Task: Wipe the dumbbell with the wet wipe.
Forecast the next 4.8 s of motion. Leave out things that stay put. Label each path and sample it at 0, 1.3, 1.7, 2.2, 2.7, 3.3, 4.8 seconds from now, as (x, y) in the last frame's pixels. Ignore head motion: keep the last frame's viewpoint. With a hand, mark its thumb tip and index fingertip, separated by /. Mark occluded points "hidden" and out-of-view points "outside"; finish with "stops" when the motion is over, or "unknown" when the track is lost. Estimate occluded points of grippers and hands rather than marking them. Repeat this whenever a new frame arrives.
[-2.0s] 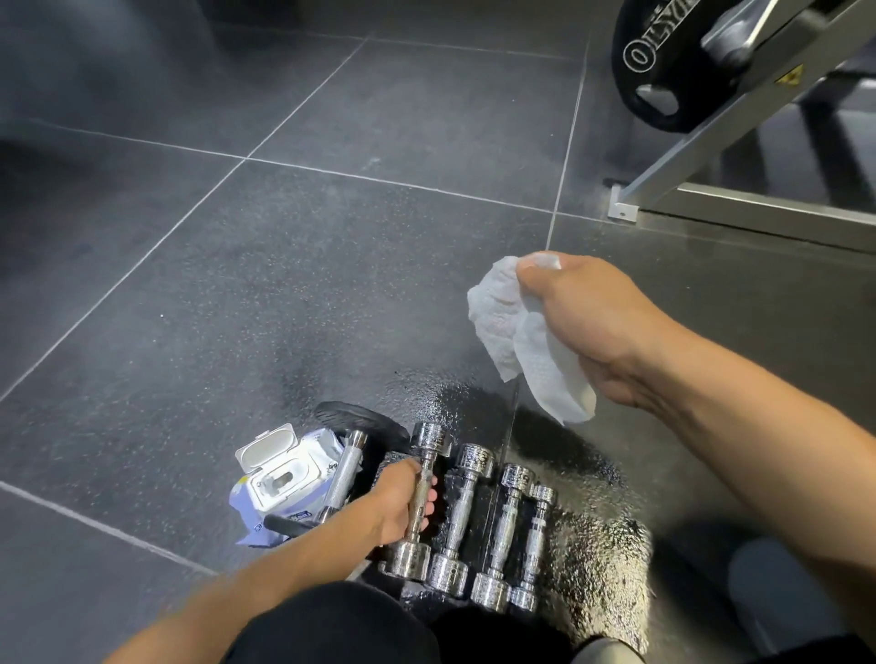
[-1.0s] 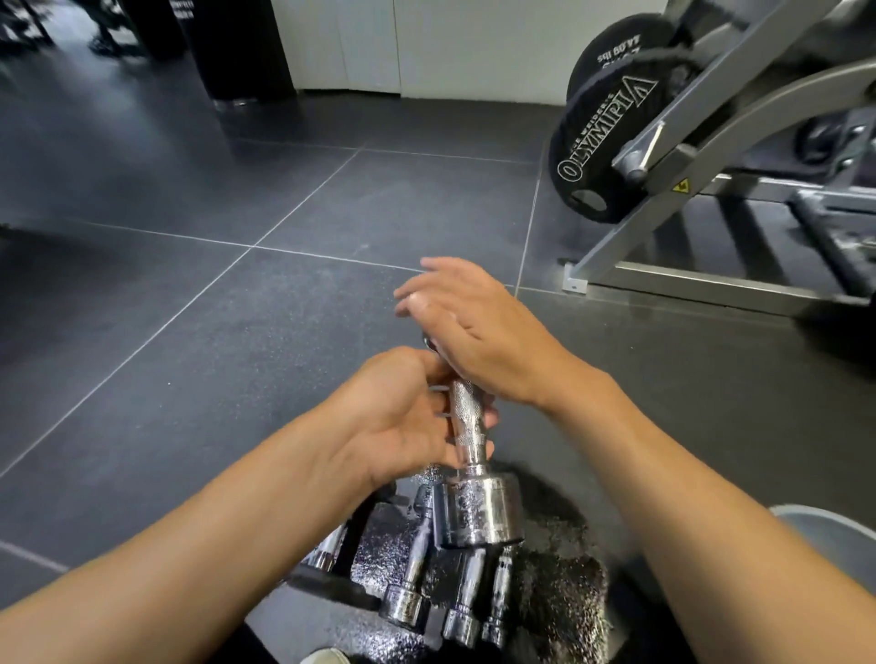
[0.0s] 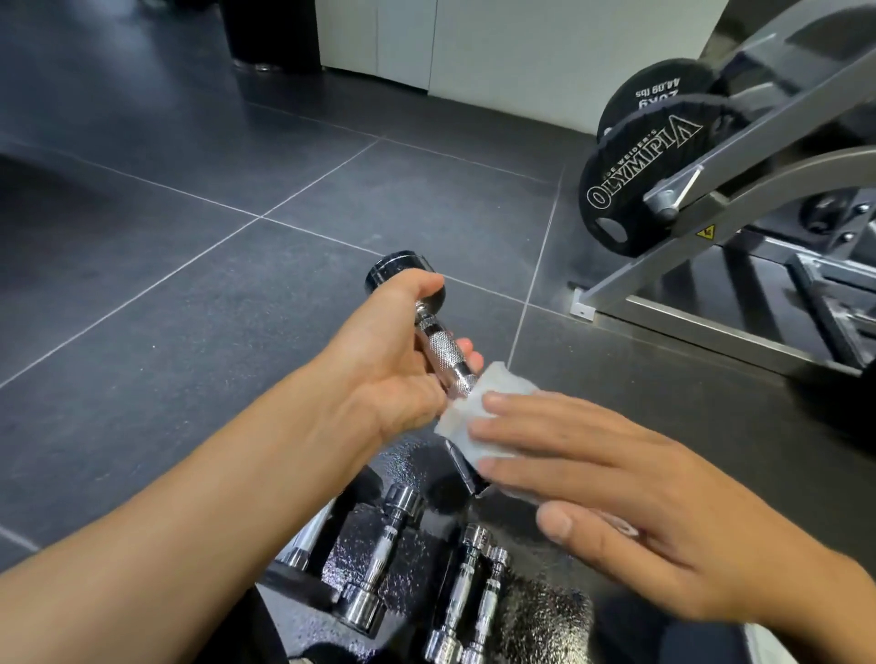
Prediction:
white wet wipe: (486, 415) (473, 370) (505, 398) (513, 354) (524, 313) (506, 317) (543, 341)
chrome dumbbell: (441, 356) (407, 331) (419, 327) (419, 323) (448, 355) (494, 438) (461, 368)
left hand: (452, 285)/(459, 331) (423, 291)/(404, 300) (428, 276)/(411, 294) (433, 265)/(406, 288) (470, 298)/(440, 314) (540, 410)/(547, 405) (501, 384)/(478, 382)
right hand: (537, 497)/(484, 451) (474, 385)/(452, 348) (511, 334)/(476, 342) (500, 345)/(510, 319) (546, 284)/(500, 303) (489, 296)/(485, 315) (547, 338)/(523, 302)

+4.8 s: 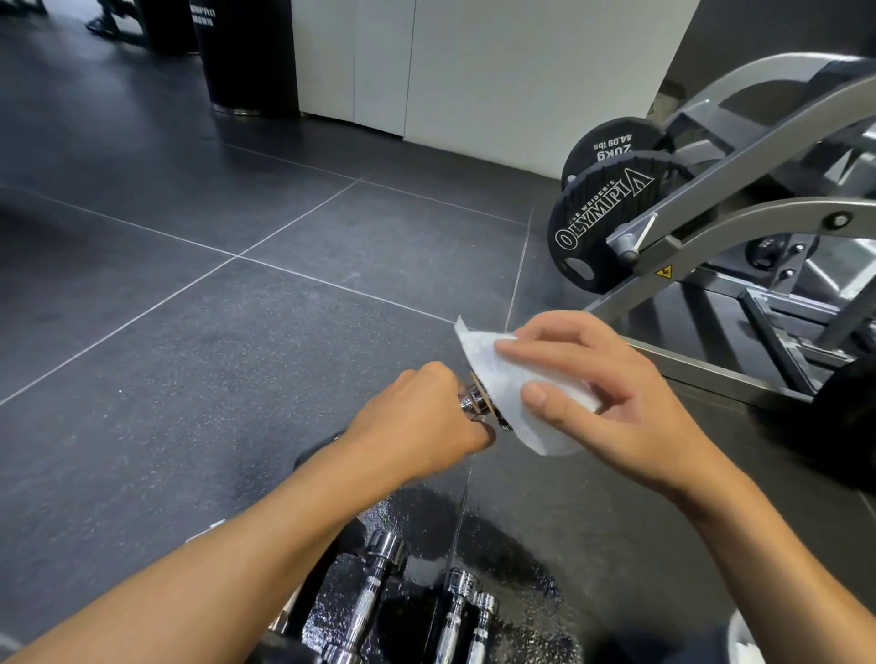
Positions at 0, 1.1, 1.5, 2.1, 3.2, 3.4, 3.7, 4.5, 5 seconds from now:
white wet wipe: (523, 389) (528, 433) (538, 440) (507, 405) (492, 400) (535, 371) (605, 340) (611, 314) (662, 301)
chrome dumbbell: (445, 413) (430, 439) (438, 427) (435, 431) (478, 433) (513, 402) (584, 379) (607, 352) (641, 348)
left hand: (484, 428)/(462, 426) (501, 445)/(482, 434) (483, 433)/(459, 427) (489, 428)/(475, 425) (521, 426)/(486, 384) (514, 355)/(467, 344) (478, 339)/(457, 394) (547, 441)/(531, 316) (610, 408)/(570, 367)
right hand: (527, 386)/(503, 352) (512, 447)/(499, 433) (521, 360)/(489, 415) (507, 361)/(479, 378) (471, 363)/(475, 383) (520, 326)/(526, 364) (598, 296)/(609, 354) (619, 275)/(629, 323) (646, 260)/(666, 331)

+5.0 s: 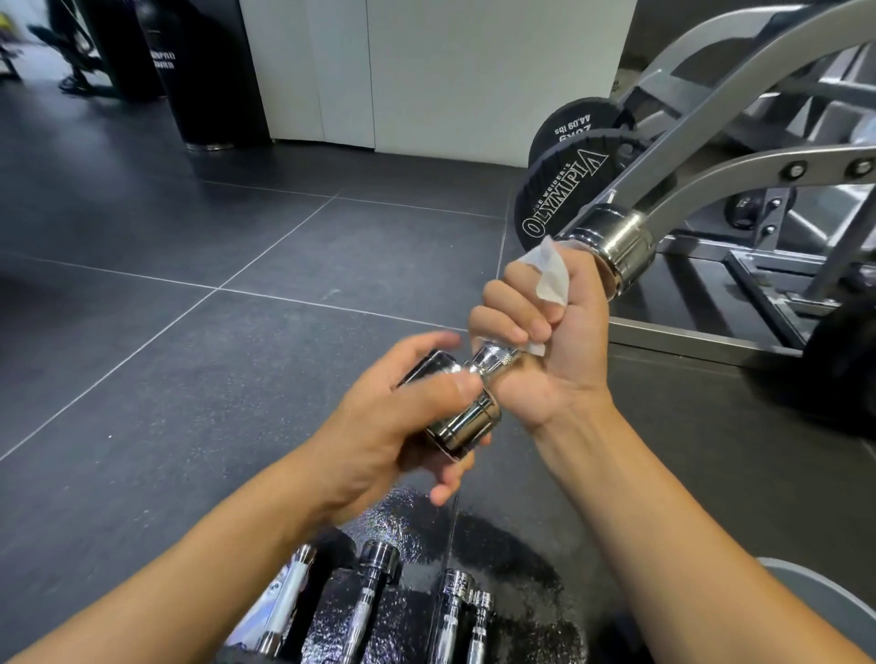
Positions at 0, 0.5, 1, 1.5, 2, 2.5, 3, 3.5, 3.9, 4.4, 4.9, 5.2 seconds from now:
white wet wipe: (547, 281) (516, 340) (527, 319) (535, 300) (544, 302) (528, 307) (525, 334) (538, 333) (542, 336) (532, 344) (526, 344) (536, 335)
chrome dumbbell: (531, 330) (522, 353) (523, 347) (530, 339) (530, 338) (514, 330) (519, 337) (532, 340) (543, 348) (539, 347) (528, 351) (534, 341)
left hand: (487, 393)/(479, 357) (487, 419)/(467, 351) (457, 430)/(457, 294) (487, 451)/(470, 336) (396, 321)/(424, 364) (479, 372)/(443, 300) (461, 399)/(445, 321) (456, 354)/(433, 310) (507, 424)/(452, 304) (470, 412)/(462, 303) (447, 341)/(421, 326) (478, 439)/(433, 296)
right hand: (529, 243)/(553, 309) (509, 286)/(533, 340) (517, 285)/(538, 322) (511, 263)/(555, 312) (534, 266)/(568, 316) (525, 266)/(545, 312) (515, 277)/(535, 313) (531, 283)/(555, 322) (530, 296)/(558, 334) (524, 297)/(549, 330) (517, 299)/(544, 333) (527, 291)/(553, 326)

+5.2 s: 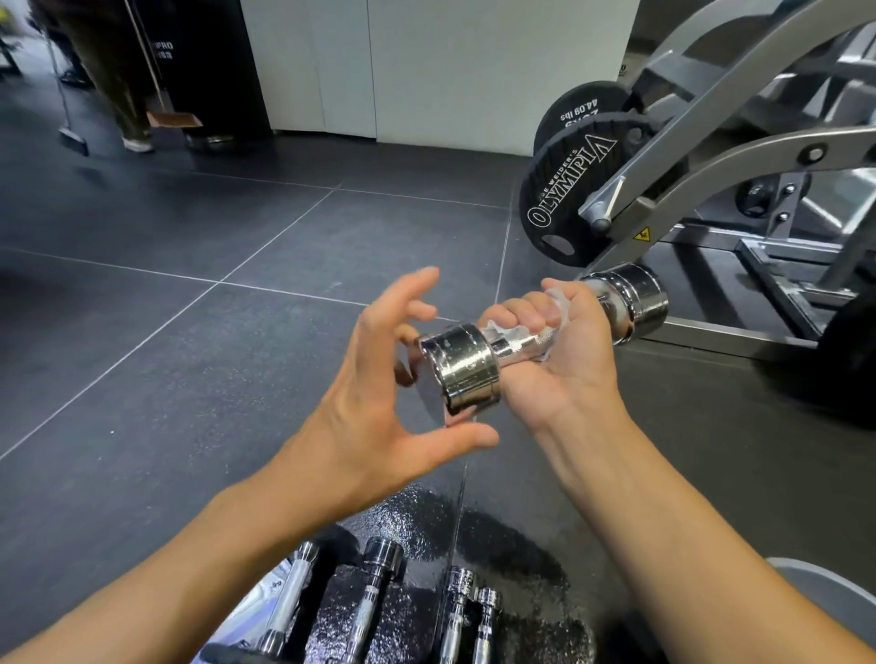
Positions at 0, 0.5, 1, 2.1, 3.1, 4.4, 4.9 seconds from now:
white wet wipe: (545, 329) (532, 333) (537, 334) (536, 332) (536, 332) (525, 333) (519, 341)
chrome dumbbell: (543, 335) (529, 339) (528, 346) (524, 348) (527, 343) (514, 344) (509, 352)
left hand: (483, 441)/(434, 288) (473, 417)/(442, 284) (448, 339)/(438, 339) (459, 357)/(445, 345) (471, 407)/(440, 289) (460, 392)/(435, 304) (444, 349)/(421, 312)
right hand: (535, 282)/(563, 319) (520, 284)/(546, 317) (525, 287)/(549, 316) (527, 292)/(556, 321) (528, 294)/(553, 322) (515, 301)/(541, 325) (509, 310)/(533, 324)

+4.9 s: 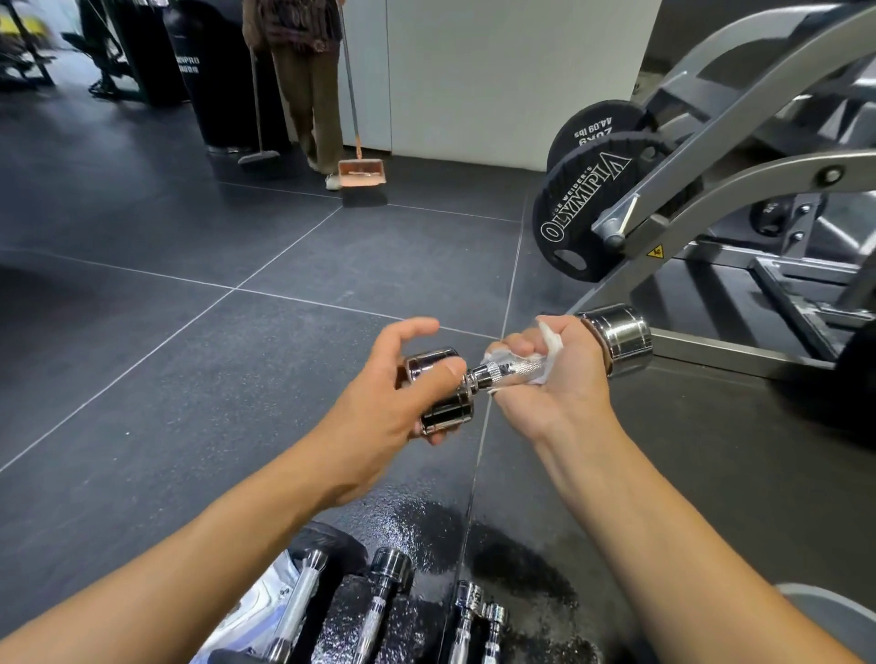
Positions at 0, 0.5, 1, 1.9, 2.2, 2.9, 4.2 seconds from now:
white wet wipe: (538, 356) (547, 351) (541, 349) (532, 344) (525, 344) (495, 358) (443, 408)
chrome dumbbell: (528, 367) (548, 351) (539, 356) (532, 343) (528, 349) (509, 358) (443, 428)
left hand: (466, 362)/(442, 325) (511, 415)/(463, 332) (512, 361)/(481, 365) (513, 402)/(460, 340) (480, 417)/(478, 324) (458, 444)/(482, 317) (470, 491)/(482, 462)
right hand: (528, 325)/(552, 340) (536, 304)/(566, 333) (531, 306)/(551, 327) (520, 309)/(535, 325) (517, 309)/(520, 324) (474, 332)/(494, 336) (442, 376)/(435, 376)

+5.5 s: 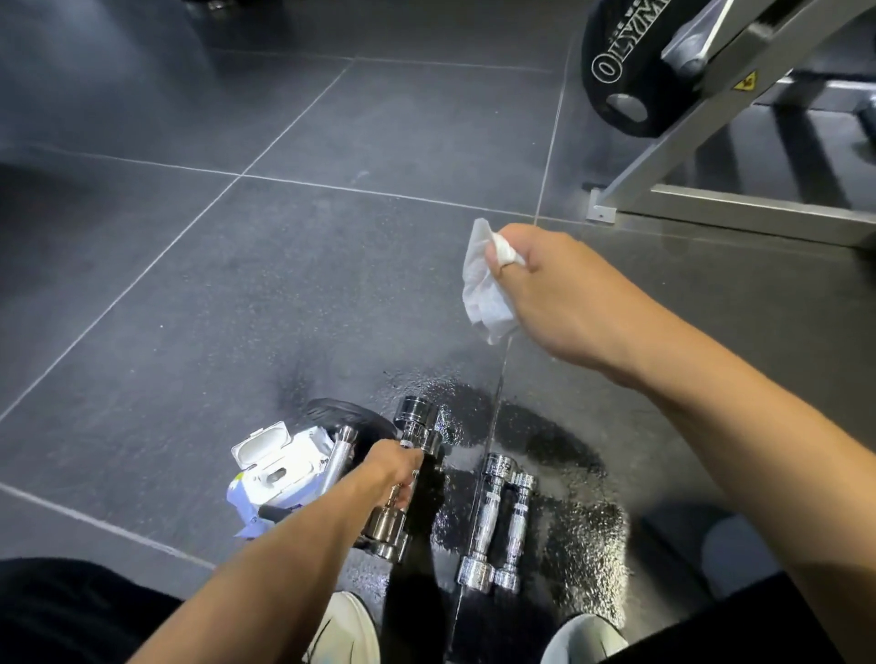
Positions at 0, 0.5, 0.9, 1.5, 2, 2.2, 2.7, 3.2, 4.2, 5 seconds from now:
white wet wipe: (487, 283) (482, 279) (492, 279) (483, 286) (489, 295) (498, 294) (550, 242) (525, 153) (546, 205) (477, 307)
chrome dumbbell: (420, 482) (420, 482) (428, 495) (452, 511) (456, 513) (455, 511) (468, 427) (462, 317) (459, 305) (432, 287)
left hand: (416, 464)/(417, 475) (417, 463)/(411, 470) (411, 473)/(408, 480) (419, 483)/(402, 488) (470, 500)/(448, 486) (471, 505)/(458, 493) (484, 419)/(489, 419) (511, 284)/(510, 286) (508, 286)/(500, 271) (463, 152)/(485, 217)
right hand: (498, 247)/(494, 281) (487, 248)/(488, 280) (495, 249)/(501, 282) (484, 258)/(490, 287) (477, 262)/(498, 305) (492, 266)/(508, 301) (550, 198)/(547, 250) (532, 110)/(471, 91) (566, 108)/(455, 158) (428, 321)/(433, 304)

